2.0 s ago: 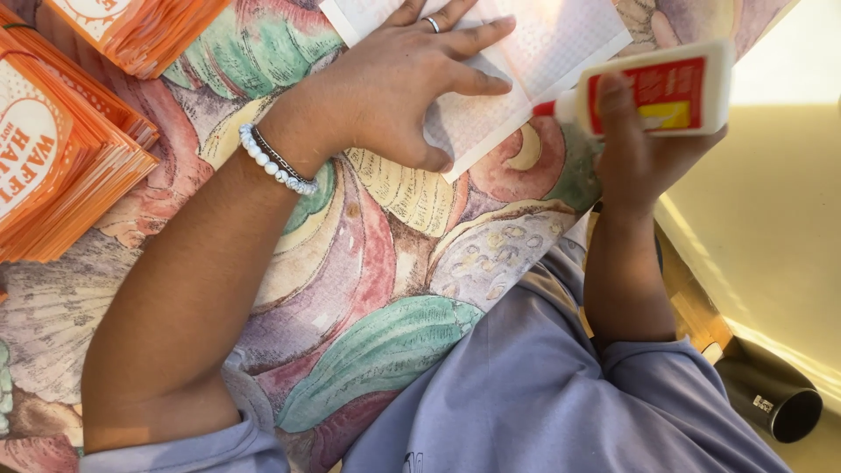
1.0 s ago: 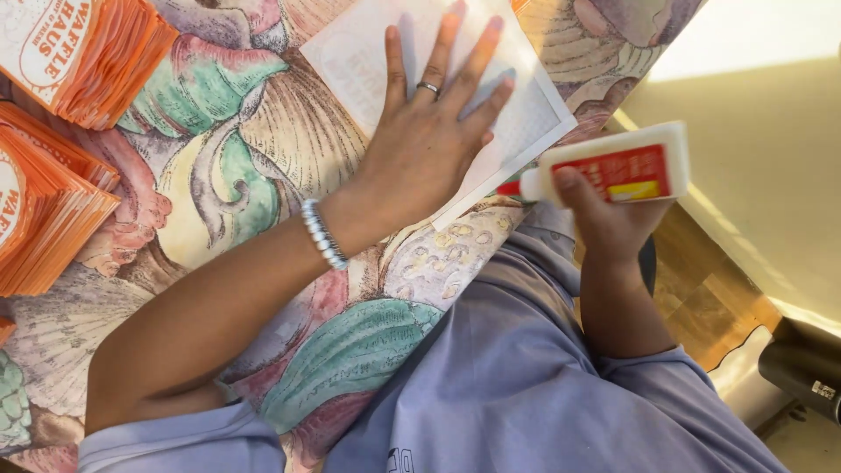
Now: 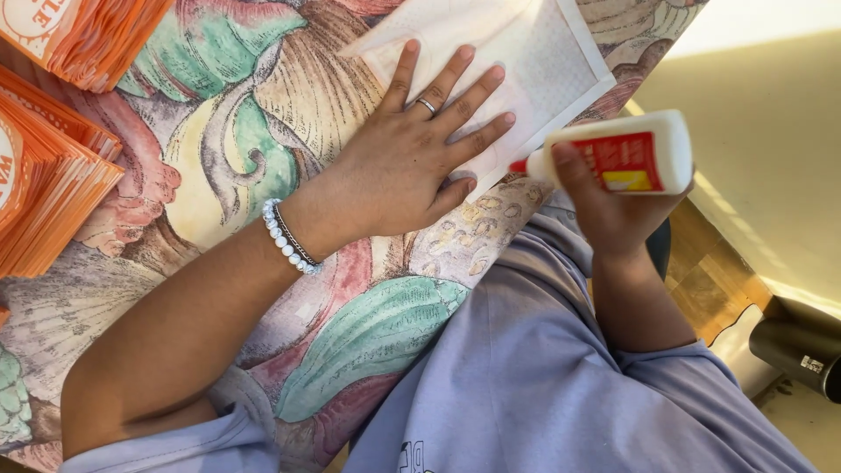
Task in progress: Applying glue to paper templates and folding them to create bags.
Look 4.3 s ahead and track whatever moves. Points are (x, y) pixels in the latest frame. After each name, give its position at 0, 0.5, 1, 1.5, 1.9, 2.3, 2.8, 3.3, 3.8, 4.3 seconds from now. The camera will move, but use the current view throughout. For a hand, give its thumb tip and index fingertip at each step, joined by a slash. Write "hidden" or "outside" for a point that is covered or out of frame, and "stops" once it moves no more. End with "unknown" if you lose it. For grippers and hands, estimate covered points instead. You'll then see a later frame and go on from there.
white glue bottle with red nozzle: (611, 158) (576, 171) (602, 150) (627, 129) (672, 100) (714, 78) (738, 43) outside outside outside
orange and white paper bag template: (480, 72) (482, 65) (476, 61) (472, 58) (472, 56) (467, 58) (470, 62) (468, 42) (484, 43) (521, 179)
left hand: (481, 184)/(516, 115) (478, 183)/(515, 116) (478, 179)/(518, 115) (481, 179)/(522, 111) (483, 179)/(522, 110) (482, 179)/(521, 109) (486, 179)/(523, 109) (495, 180)/(513, 115) (501, 197)/(503, 154) (459, 52)/(485, 94)
right hand: (555, 142)/(594, 158) (535, 165)/(565, 158) (560, 148)/(599, 137) (580, 132)/(609, 128) (627, 99)/(666, 98) (672, 76)/(741, 80) (691, 44)/(711, 66) unknown

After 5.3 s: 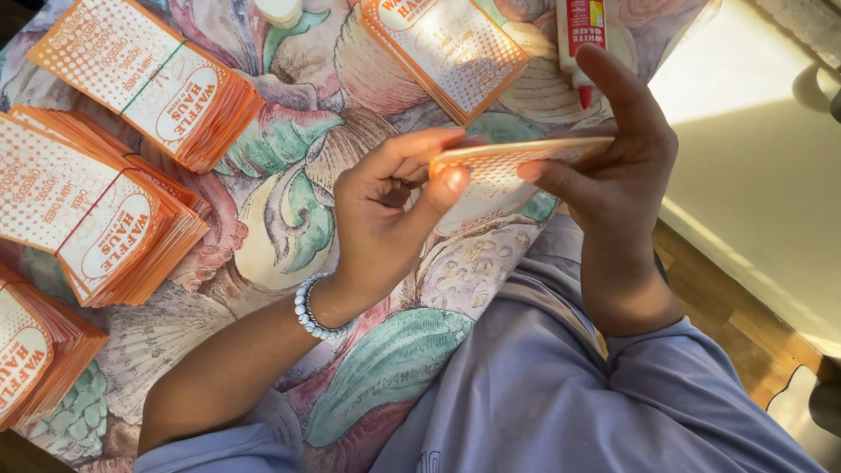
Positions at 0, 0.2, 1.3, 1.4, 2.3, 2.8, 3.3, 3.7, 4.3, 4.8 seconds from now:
orange and white paper bag template: (497, 177) (490, 183) (486, 210) (477, 205) (490, 175) (497, 173) (496, 176) (499, 180) (500, 202) (488, 204)
left hand: (459, 174)/(454, 139) (448, 165)/(446, 148) (439, 148)/(440, 135) (429, 137)/(432, 128) (430, 146)/(425, 147) (433, 144)/(430, 143) (432, 145)/(430, 146) (436, 151)/(433, 147) (476, 231)/(485, 191) (469, 226)/(467, 186)
right hand: (525, 168)/(592, 52) (539, 175)/(626, 54) (497, 131)/(517, 65) (511, 134)/(531, 51) (546, 166)/(572, 96) (559, 149)/(608, 86) (565, 142)/(617, 80) (567, 140)/(604, 95) (541, 163)/(540, 148) (533, 181)/(519, 168)

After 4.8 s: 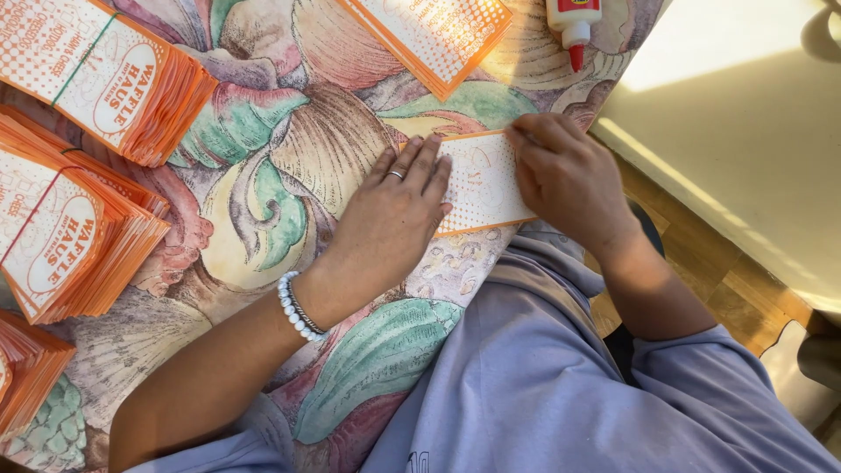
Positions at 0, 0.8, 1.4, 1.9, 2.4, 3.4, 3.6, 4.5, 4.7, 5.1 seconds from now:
orange and white paper bag template: (473, 181) (486, 179) (622, 127) (636, 3) outside hidden hidden outside stops
orange and white paper bag template: (430, 26) (430, 26) (430, 26) (430, 26) (430, 26) (430, 26) (430, 26) outside (423, 24) (396, 71)
left hand: (453, 207)/(450, 163) (455, 208)/(448, 165) (495, 245)/(489, 205) (458, 215)/(485, 192) (471, 209)/(490, 168) (475, 218)/(494, 173) (471, 204)/(492, 162) (419, 55)/outside (405, 46)/(399, 26) (343, 106)/(354, 108)
right hand: (522, 154)/(505, 140) (575, 146)/(595, 134) (646, 93)/(696, 15) unknown

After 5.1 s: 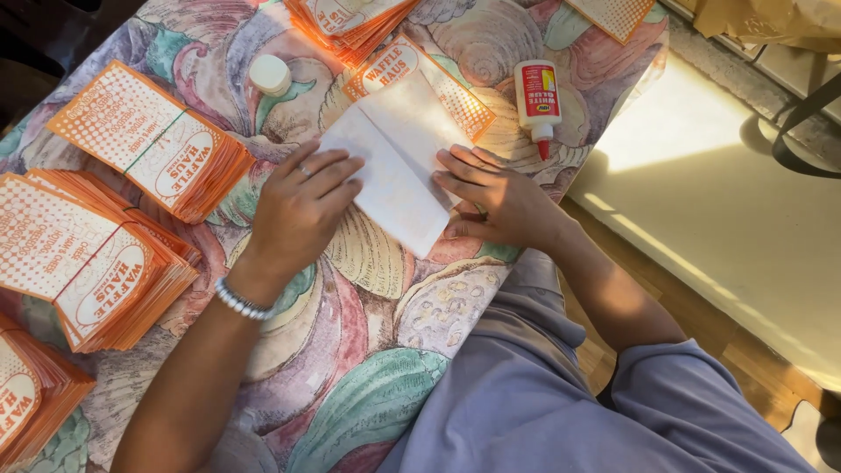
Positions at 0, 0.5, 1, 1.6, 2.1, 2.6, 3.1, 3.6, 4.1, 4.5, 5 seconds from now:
white glue bottle with red nozzle: (539, 97) (539, 97) (534, 96) (597, 129) (513, 231) (494, 226) (504, 225) (519, 211) (517, 202) (524, 200) (500, 233)
orange and white paper bag template: (398, 160) (393, 189) (405, 186) stops
left hand: (355, 185)/(363, 187) (420, 226)/(431, 191) (413, 244)/(428, 201) (407, 269)/(437, 231) (408, 274)/(436, 231) (406, 275)/(436, 230) stops
right hand: (439, 235)/(435, 178) (451, 192)/(447, 179) (531, 116)/(553, 88) (586, 161)/(574, 146) (474, 234)/(498, 216) (455, 231)/(481, 219) (464, 228)/(489, 217) (480, 209)/(504, 208) (483, 203)/(514, 198) (488, 201)/(522, 197) (470, 221)/(488, 210)

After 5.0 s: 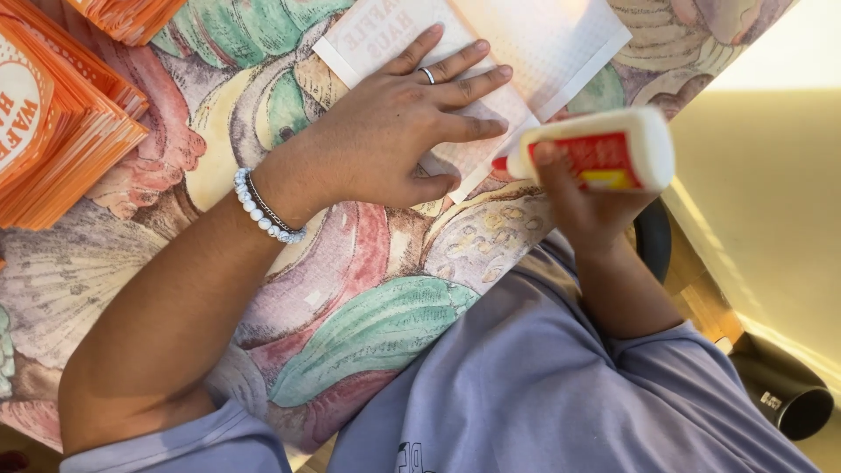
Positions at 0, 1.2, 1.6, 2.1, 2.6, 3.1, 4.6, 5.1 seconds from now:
white glue bottle with red nozzle: (591, 155) (700, 65) (718, 58) (739, 51) (553, 208) (557, 197) (654, 98) (640, 116)
orange and white paper bag template: (473, 59) (480, 44) (442, 80) (442, 90) (433, 79) (431, 77) (427, 78) (420, 75)
left hand: (445, 185)/(505, 131) (506, 178)/(533, 106) (509, 145)/(522, 81) (466, 174)/(502, 106) (463, 197)/(480, 137) (458, 201)/(477, 137) stops
right hand: (558, 129)/(591, 120) (642, 88)/(663, 9) (655, 56)/(656, 24) (655, 48)/outside (500, 180)/(518, 156) (514, 165)/(573, 105) (611, 74)/(689, 6) (596, 81)/(667, 34)

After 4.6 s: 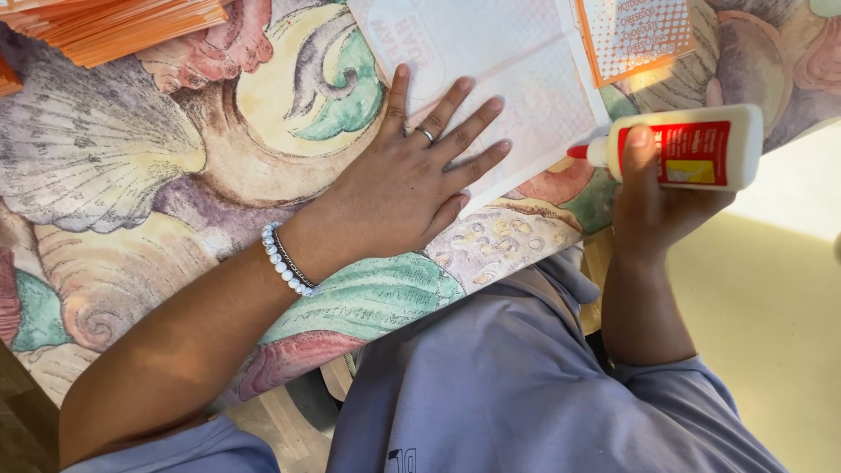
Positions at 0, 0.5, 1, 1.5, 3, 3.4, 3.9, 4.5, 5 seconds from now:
white glue bottle with red nozzle: (678, 150) (661, 163) (708, 140) (733, 116) outside stops
orange and white paper bag template: (486, 76) (482, 70) (485, 70) (488, 71) (466, 111) (505, 198) (501, 214) (531, 82) (522, 110)
left hand: (471, 198)/(512, 145) (470, 197)/(513, 145) (470, 194)/(512, 145) (469, 196)/(512, 144) (285, 101)/(342, 141) (439, 12)/(470, 123) (492, 143)/(497, 140) (477, 92)/(456, 5) (491, 87)/(487, 53)
right hand: (638, 134)/(719, 96) (623, 137)/(694, 115) (660, 120)/(694, 117) (678, 96)/(692, 132) (551, 75)/(576, 25) (596, 179)/(586, 147) (590, 182)/(558, 156) (549, 25)/outside (576, 42)/(604, 12)

